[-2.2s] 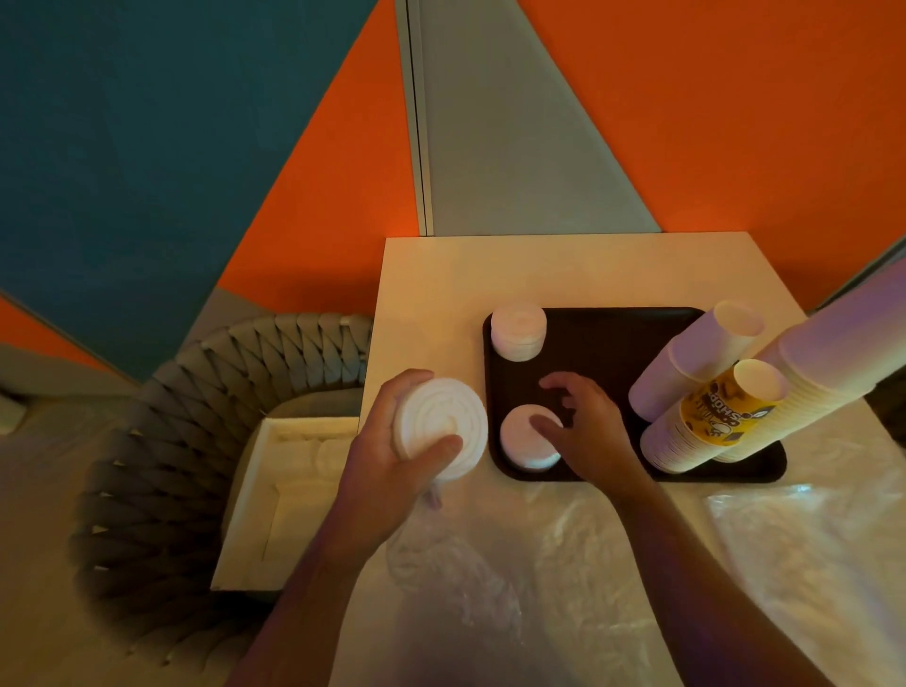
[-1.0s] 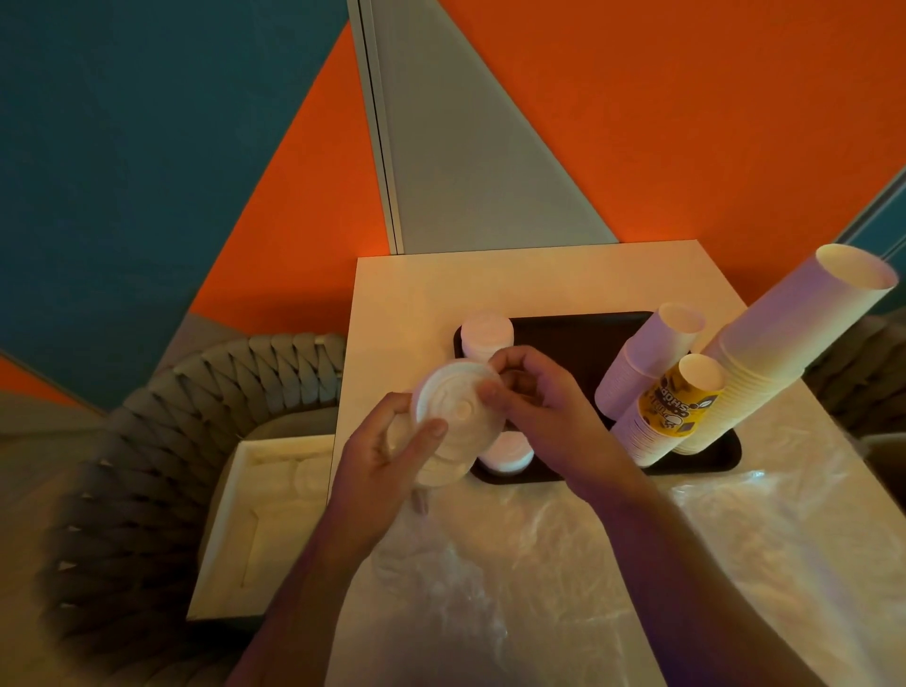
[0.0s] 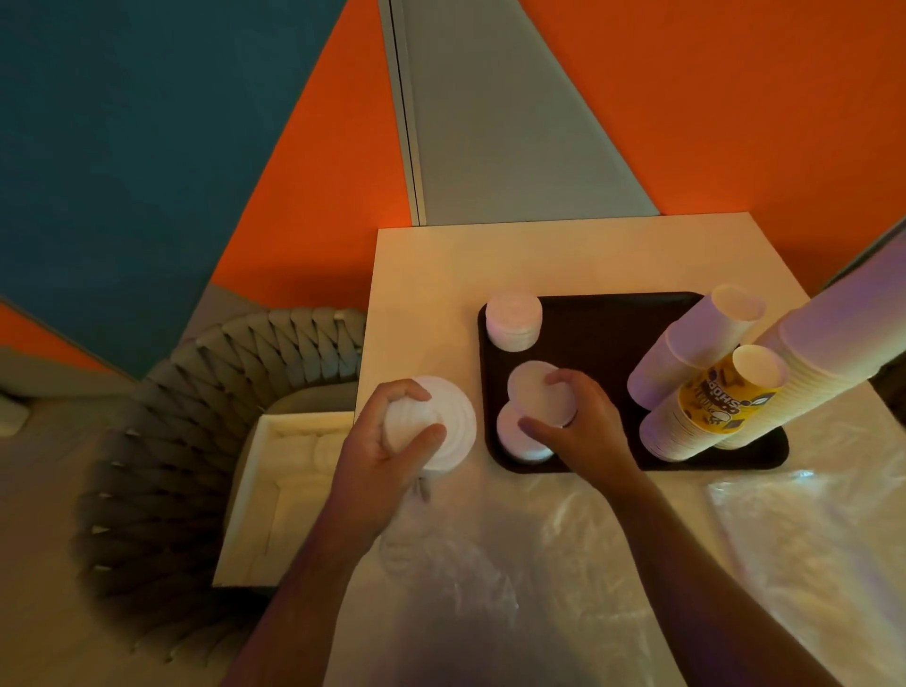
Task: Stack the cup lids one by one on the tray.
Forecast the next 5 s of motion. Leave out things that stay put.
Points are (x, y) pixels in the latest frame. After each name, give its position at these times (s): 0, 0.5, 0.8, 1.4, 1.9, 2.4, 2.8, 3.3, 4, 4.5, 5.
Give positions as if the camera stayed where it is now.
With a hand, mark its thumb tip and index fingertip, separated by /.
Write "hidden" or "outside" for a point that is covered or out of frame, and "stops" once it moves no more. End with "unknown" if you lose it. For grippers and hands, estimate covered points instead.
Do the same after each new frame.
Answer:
stack of white cup lids: (430, 424) (415, 429) (413, 429) (434, 430) (452, 436) (453, 434) (446, 441) (437, 437) (422, 438) (410, 435) (414, 438)
white cup lid: (541, 394) (524, 424) (525, 425) hidden hidden hidden hidden hidden hidden hidden hidden
white cup lid: hidden hidden hidden hidden (451, 433) (456, 427) (467, 416) (462, 412) (537, 399) (528, 424) (526, 422)
left hand: (445, 428)/(428, 399) (422, 432)/(406, 394) (423, 435)/(396, 379) (445, 434)/(423, 378) (467, 435)/(445, 380) (467, 431)/(439, 367) (467, 420)/(443, 378) (472, 402)/(438, 375) (432, 428)/(412, 390) (427, 436)/(396, 384) (433, 441)/(399, 385)
right hand: (517, 423)/(545, 378) (512, 457)/(532, 407) (512, 461)/(535, 409) (478, 393)/(481, 356) (467, 408)/(460, 368) (475, 404)/(479, 383) (484, 387)/(486, 364) (457, 473)/(465, 379) (520, 429)/(544, 381) (517, 460)/(537, 411) (507, 432)/(530, 384)

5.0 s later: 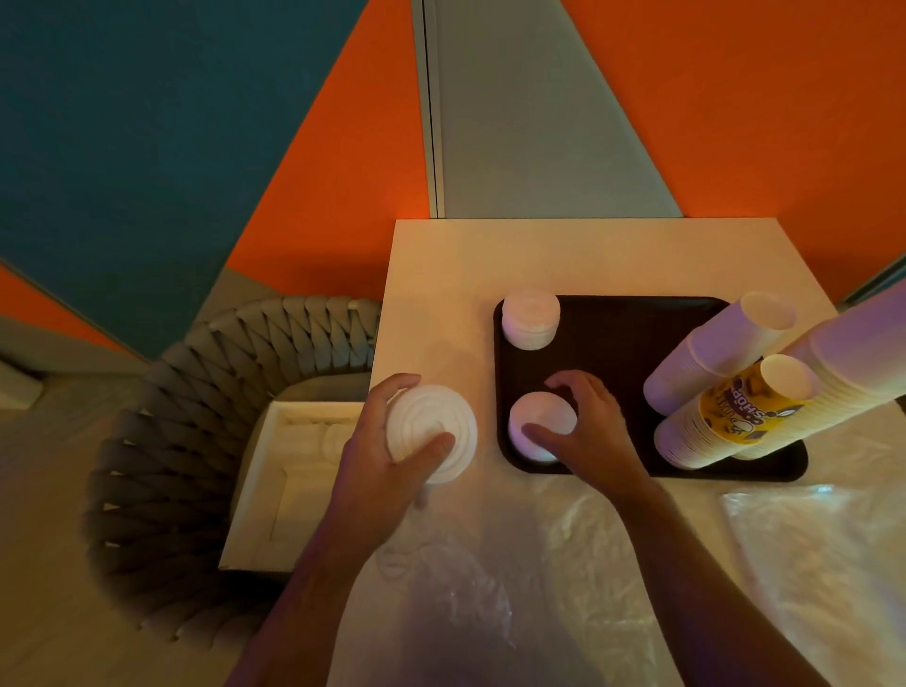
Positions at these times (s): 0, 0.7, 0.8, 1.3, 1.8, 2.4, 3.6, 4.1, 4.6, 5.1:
stack of white cup lids: (432, 433) (456, 438) (459, 440) (464, 440) (462, 463) (454, 431) (435, 434) (449, 431) (453, 435) (451, 439)
white cup lid: hidden (456, 433) (459, 435) (467, 433) (489, 406) (544, 373) (540, 420) hidden hidden hidden
left hand: (451, 437)/(419, 379) (479, 438)/(455, 379) (480, 439)/(459, 382) (485, 439)/(462, 378) (468, 417)/(464, 419) (462, 425)/(448, 406) (435, 430)/(424, 384) (451, 425)/(449, 380) (461, 429)/(453, 381) (454, 430)/(449, 388)
right hand: (522, 431)/(547, 384) (480, 415)/(478, 388) (482, 417)/(484, 391) (490, 411)/(497, 398) (487, 426)/(509, 368) (521, 410)/(556, 356) (524, 450)/(546, 406) (479, 405)/(479, 381) (479, 409)/(486, 391) (472, 423)/(496, 415)

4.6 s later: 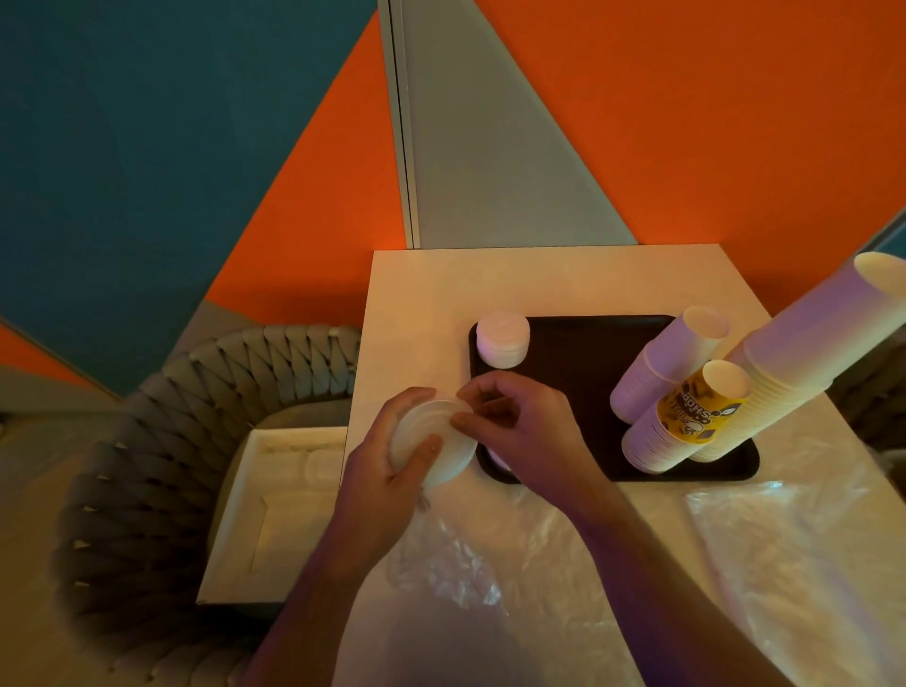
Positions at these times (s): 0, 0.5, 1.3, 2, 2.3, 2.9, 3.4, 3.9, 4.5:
stack of white cup lids: (432, 442) (430, 445) (432, 466) (424, 439) (417, 440) (418, 438) (436, 434) (465, 422) (521, 415)
white cup lid: (433, 439) (431, 444) (463, 429) (529, 394) (516, 425) (517, 430) hidden hidden hidden
left hand: (438, 436)/(430, 392) (432, 437)/(427, 398) (444, 428)/(442, 411) (430, 435)/(398, 388) (421, 433)/(402, 396) (423, 433)/(404, 392) (441, 431)/(418, 400) (431, 430)/(431, 411) (413, 442)/(425, 420)
right hand: (455, 417)/(460, 400) (449, 430)/(470, 421) (489, 399)/(487, 383) (510, 424)/(535, 376) (503, 455)/(521, 407) (502, 459)/(523, 407) (462, 426)/(456, 404) (459, 484)/(472, 400) (507, 446)/(528, 399)

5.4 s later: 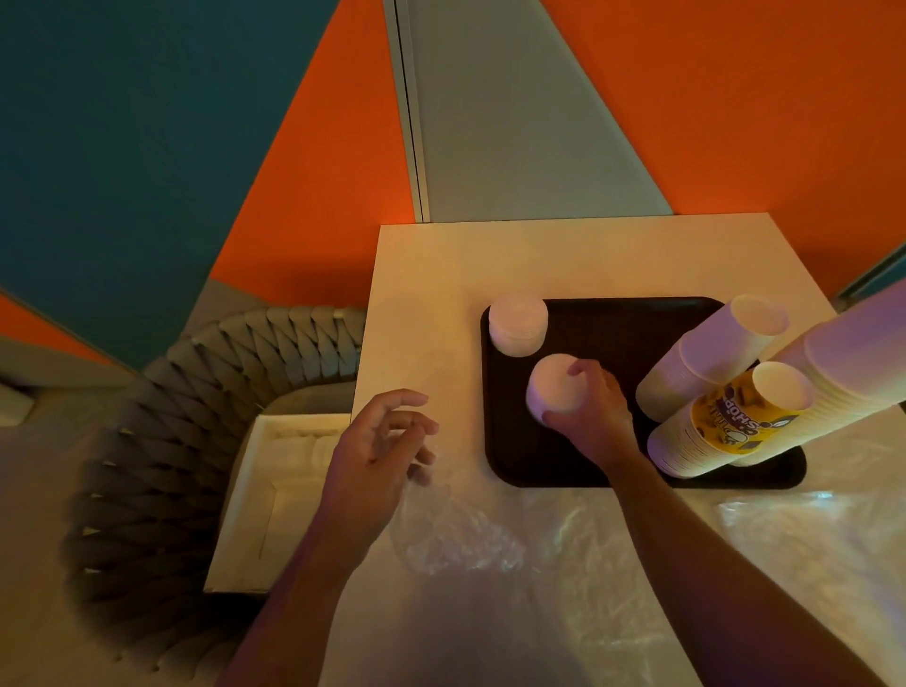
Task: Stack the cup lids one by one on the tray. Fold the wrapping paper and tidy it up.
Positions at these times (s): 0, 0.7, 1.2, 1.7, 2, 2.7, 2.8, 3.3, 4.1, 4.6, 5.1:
stack of white cup lids: (556, 390) (574, 327) stops
clear plastic wrapper: (493, 555) (493, 555) (493, 555) (482, 459) (522, 442) (628, 478) (642, 482) (752, 503) (793, 514) (782, 522) (780, 525)
left hand: (416, 425)/(428, 401) (418, 420)/(432, 398) (402, 410)/(417, 390) (385, 384)/(380, 365) (396, 401)/(417, 403) (564, 445)/(578, 447) (610, 450)/(623, 455) (739, 549)/(750, 526) (826, 658)/(814, 491) outside/(813, 493) outside/(793, 491)
right hand: (542, 415)/(569, 372) (559, 345)/(586, 311) (556, 343)/(580, 310) (541, 537)/(511, 442) (564, 492)/(563, 455) (841, 570)/(857, 567) (872, 598)/(882, 526) outside outside outside outside

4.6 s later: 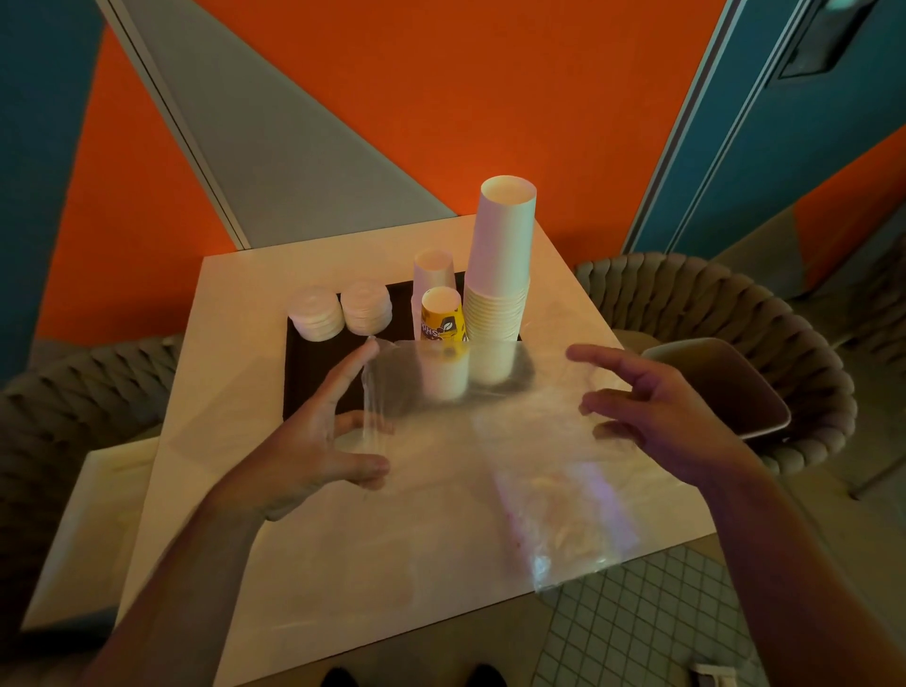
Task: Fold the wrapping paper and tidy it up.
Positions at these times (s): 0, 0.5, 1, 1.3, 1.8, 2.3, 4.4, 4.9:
clear plastic wrapper: (481, 404) (477, 405) (503, 396) (515, 450) (543, 476) stops
left hand: (401, 470)/(384, 340) (389, 481)/(372, 341) (466, 474)/(413, 347) (468, 449)/(431, 386) (490, 446)/(503, 416) (502, 456)/(503, 419) unknown
right hand: (584, 401)/(572, 353) (601, 443)/(584, 338) (575, 425)/(548, 417) (561, 428)/(560, 411) (577, 447)/(567, 434) (551, 496)/(537, 464) (551, 550)/(564, 486) (558, 525)/(568, 476)

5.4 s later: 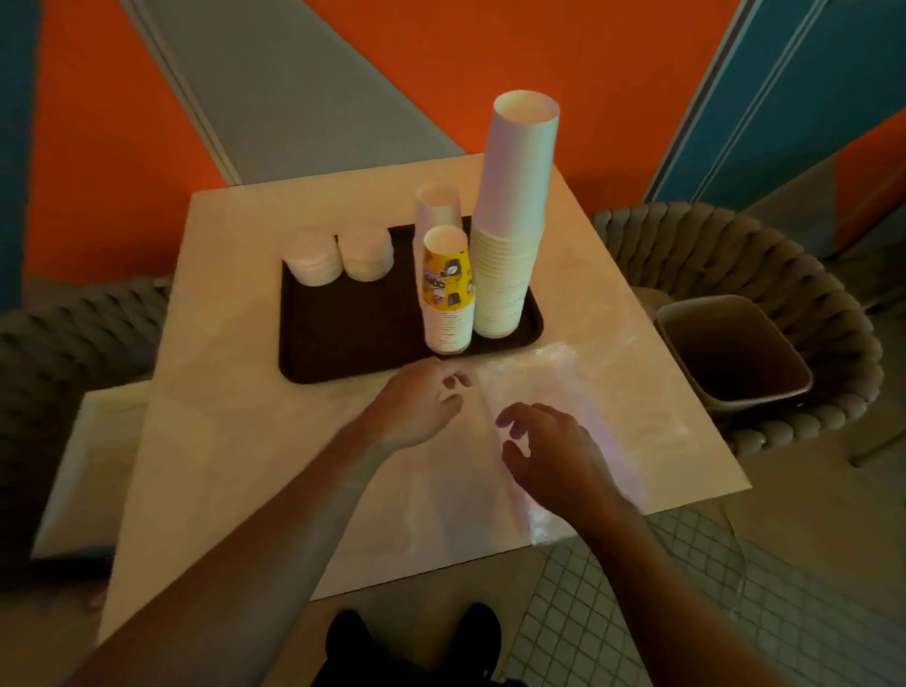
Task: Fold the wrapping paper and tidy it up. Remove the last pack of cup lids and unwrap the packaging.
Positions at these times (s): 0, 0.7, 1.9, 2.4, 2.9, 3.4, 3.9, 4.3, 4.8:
wrapped pack of cup lids: hidden (51, 408) (127, 412) (130, 415) (97, 405) outside (57, 313) (201, 320) (262, 312)
left hand: (462, 396)/(473, 381) (136, 410)/(145, 402) (146, 417)/(131, 409) (160, 421)/(143, 405) (127, 411)/(111, 396) (19, 352)/outside (76, 319)/(92, 294) (214, 346)/(213, 342) (275, 348)/(270, 346)
right hand: (504, 436)/(494, 414) (190, 388)/(185, 369) (164, 342)/(185, 288) (163, 343)/(183, 288) (152, 349)/(181, 288) (63, 333)/(79, 347) (91, 313)/(117, 300) (211, 313)/(216, 298) (311, 300)/(292, 297)

